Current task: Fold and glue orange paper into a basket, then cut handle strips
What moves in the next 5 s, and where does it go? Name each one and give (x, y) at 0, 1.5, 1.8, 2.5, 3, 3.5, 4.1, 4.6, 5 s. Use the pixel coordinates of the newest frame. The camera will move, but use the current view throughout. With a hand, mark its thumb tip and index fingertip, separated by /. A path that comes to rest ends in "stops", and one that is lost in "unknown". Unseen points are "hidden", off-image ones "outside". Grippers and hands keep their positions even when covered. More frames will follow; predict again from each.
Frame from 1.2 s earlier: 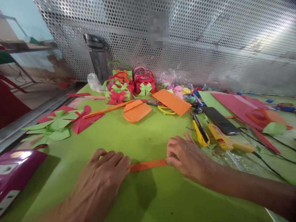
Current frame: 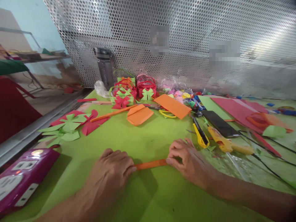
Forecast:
narrow folded orange paper strip: (144, 165) (139, 165) (138, 164) (140, 165) (142, 165) (142, 164) (143, 164) (143, 164) (136, 167)
left hand: (133, 164)/(130, 174) (133, 165)/(148, 166) (132, 165)/(149, 165) (133, 166)/(140, 169) (132, 165)/(139, 170) (131, 164)/(139, 169) (130, 163)/(139, 167) (135, 164)/(144, 168) (127, 163)/(129, 166)
right hand: (169, 157)/(173, 167) (171, 157)/(175, 162) (177, 152)/(176, 156) (145, 168)/(154, 166) (163, 165)/(171, 164) (178, 157)/(186, 159) (163, 163)/(170, 162) (170, 156)/(170, 158) (150, 169)/(155, 168)

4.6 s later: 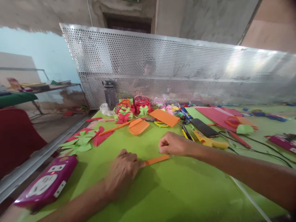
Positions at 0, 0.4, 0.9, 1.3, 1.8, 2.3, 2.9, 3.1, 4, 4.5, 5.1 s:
narrow folded orange paper strip: (145, 163) (139, 166) (135, 170) (135, 170) (135, 171) (135, 170) (139, 169) (140, 169) (138, 170) (141, 168) (146, 150)
left hand: (139, 163)/(146, 167) (132, 163)/(134, 167) (122, 171)/(117, 180) (121, 171)/(115, 181) (119, 173)/(111, 179) (119, 173)/(114, 172) (119, 177)/(142, 165) (120, 175)/(143, 167) (103, 180)/(126, 178) (122, 181)/(136, 170) (138, 158)/(139, 160)
right hand: (164, 153)/(165, 155) (150, 167)/(154, 165) (151, 166)/(154, 165) (151, 166)/(154, 165) (151, 166)/(154, 165) (151, 166)/(154, 165) (151, 166)/(154, 165) (150, 166)/(154, 164) (151, 166)/(154, 165) (149, 165)/(152, 165) (151, 156)/(151, 157)

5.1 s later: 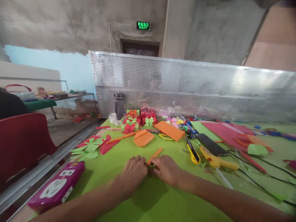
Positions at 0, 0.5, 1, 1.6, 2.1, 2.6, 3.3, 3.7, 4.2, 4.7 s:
narrow folded orange paper strip: (150, 162) (147, 161) (142, 159) (141, 159) (129, 152) (144, 163) (156, 134) (143, 154) (143, 156) (143, 153)
left hand: (142, 171)/(143, 172) (141, 168)/(143, 170) (134, 164)/(139, 166) (134, 162)/(138, 167) (124, 151)/(127, 159) (139, 166)/(143, 169) unknown
right hand: (155, 170)/(154, 171) (155, 161)/(155, 163) (154, 162)/(148, 164) (153, 158)/(149, 163) (163, 143)/(159, 149) (154, 164)/(149, 167) (160, 140)/(159, 149) (145, 165)/(147, 177) (149, 168)/(152, 175) (143, 167)/(145, 173)

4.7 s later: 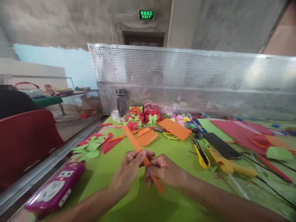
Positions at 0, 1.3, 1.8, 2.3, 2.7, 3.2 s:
narrow folded orange paper strip: (144, 159) (166, 150) (167, 152) (173, 174) stops
folded orange paper basket: (147, 136) (147, 136) (145, 136) (150, 145) (151, 143) (148, 145)
right hand: (144, 172)/(146, 178) (167, 139)/(167, 129) (163, 139)/(163, 130) (157, 143)/(157, 133) (157, 144)/(158, 136) (155, 148)/(155, 138)

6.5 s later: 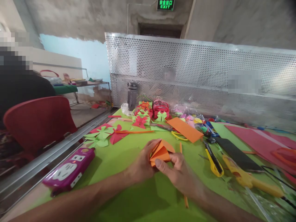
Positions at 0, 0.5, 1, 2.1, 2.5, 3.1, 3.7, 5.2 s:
right hand: (154, 160)/(152, 167) (154, 162)/(151, 167) (156, 163)/(155, 167) (163, 151)/(157, 159) (161, 155)/(155, 159) (159, 156)/(155, 164) (159, 159)/(154, 160) (162, 153)/(158, 162)

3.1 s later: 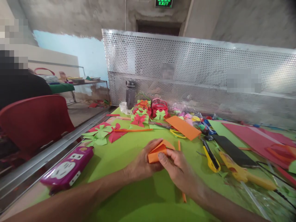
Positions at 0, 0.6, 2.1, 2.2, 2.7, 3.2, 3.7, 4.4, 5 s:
folded orange paper basket: (160, 152) (160, 151) (162, 146) (161, 146) (159, 147) (159, 145) (156, 139) (156, 139) (160, 154)
left hand: (166, 166)/(165, 139) (161, 163)/(163, 140) (158, 157)/(165, 139) (157, 156)/(165, 138) (155, 154)/(160, 143) (156, 153)/(163, 152) (151, 143)/(153, 148) (147, 133)/(143, 128) (153, 139)/(152, 138)
right hand: (158, 153)/(153, 161) (157, 156)/(153, 158) (161, 150)/(157, 159) (161, 152)/(157, 161) (167, 161)/(156, 156) (160, 153)/(154, 148) (169, 142)/(162, 137) (173, 145)/(170, 132) (169, 157)/(169, 162)

